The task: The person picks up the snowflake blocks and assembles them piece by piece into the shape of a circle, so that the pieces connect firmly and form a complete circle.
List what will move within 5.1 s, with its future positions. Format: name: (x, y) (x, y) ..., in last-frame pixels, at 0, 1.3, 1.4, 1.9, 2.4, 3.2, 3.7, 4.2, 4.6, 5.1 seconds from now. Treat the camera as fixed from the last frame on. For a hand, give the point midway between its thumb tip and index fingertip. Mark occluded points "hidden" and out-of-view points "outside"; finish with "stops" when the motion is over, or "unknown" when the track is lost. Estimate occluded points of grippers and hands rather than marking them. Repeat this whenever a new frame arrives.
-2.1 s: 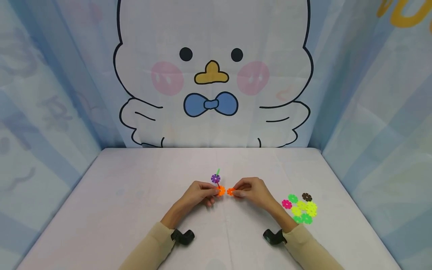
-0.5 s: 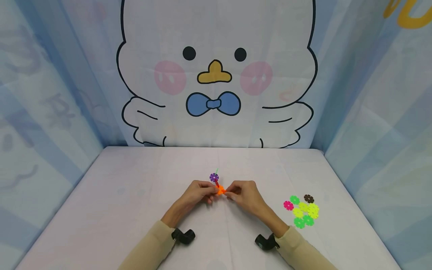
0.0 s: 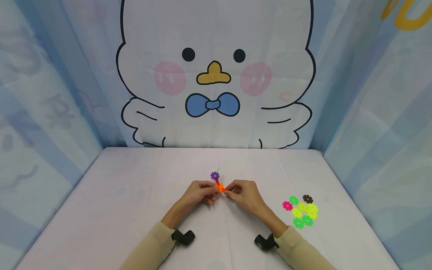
brown snowflake block: (308, 199) hidden hidden (306, 198) (307, 197) (270, 192) (242, 195) (232, 195) stops
right hand: (226, 191) (290, 191) (296, 193) (307, 199) (308, 198) (272, 192) (246, 194) (236, 194) stops

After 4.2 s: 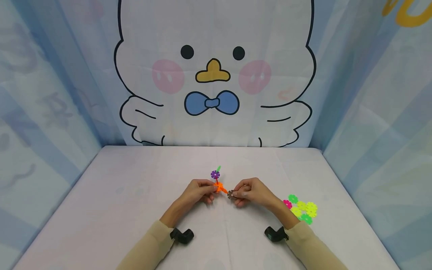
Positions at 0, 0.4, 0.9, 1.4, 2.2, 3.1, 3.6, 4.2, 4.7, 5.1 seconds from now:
multicolored snowflake block chain: (217, 181) (217, 181) (217, 180) (216, 181) (215, 181) (216, 180) (217, 177) (214, 173) (210, 169) (211, 170)
brown snowflake block: (231, 194) (229, 194) (229, 194) (227, 194) (226, 195) (227, 192) (224, 189) (222, 185) (217, 179) (217, 181)
right hand: (235, 193) (233, 193) (232, 193) (231, 193) (230, 194) (230, 191) (228, 190) (231, 188) (256, 187) (280, 195)

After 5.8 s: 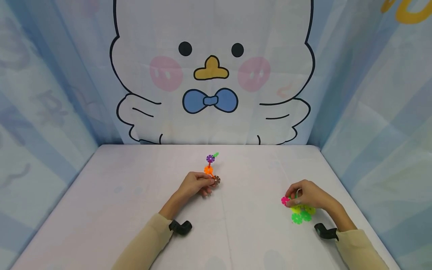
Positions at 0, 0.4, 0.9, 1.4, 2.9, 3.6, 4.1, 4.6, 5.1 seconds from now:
pink snowflake block: (286, 200) (285, 201) (263, 190) (232, 183) (223, 181) stops
right hand: (287, 201) (286, 199) (266, 188) (237, 184) (227, 183) stops

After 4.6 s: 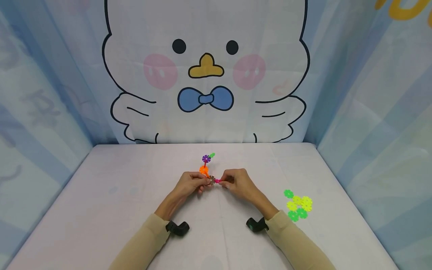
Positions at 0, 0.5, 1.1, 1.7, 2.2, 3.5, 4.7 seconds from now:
green snowflake block: (289, 194) (289, 194) (289, 194) (289, 194) (289, 194) (281, 184) (228, 182)
right hand: (221, 183) (221, 183) (221, 182) (260, 179) (286, 190) (281, 188) (231, 183)

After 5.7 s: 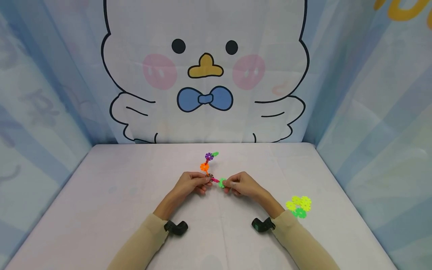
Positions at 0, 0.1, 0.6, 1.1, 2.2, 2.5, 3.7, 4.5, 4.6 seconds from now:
right hand: (225, 186) (225, 187) (224, 187) (222, 187) (221, 189) (221, 189) (247, 187) (291, 203) (292, 204)

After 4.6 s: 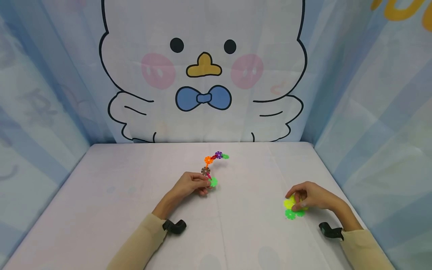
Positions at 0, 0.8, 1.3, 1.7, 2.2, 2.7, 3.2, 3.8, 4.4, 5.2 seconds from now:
yellow snowflake block: (289, 204) (286, 198) (280, 195) (265, 188) (236, 187) (223, 184) (220, 183) (219, 182) stops
right hand: (290, 203) (287, 198) (282, 196) (268, 188) (238, 188) (226, 185) (224, 185) (222, 185) (220, 185) (218, 183)

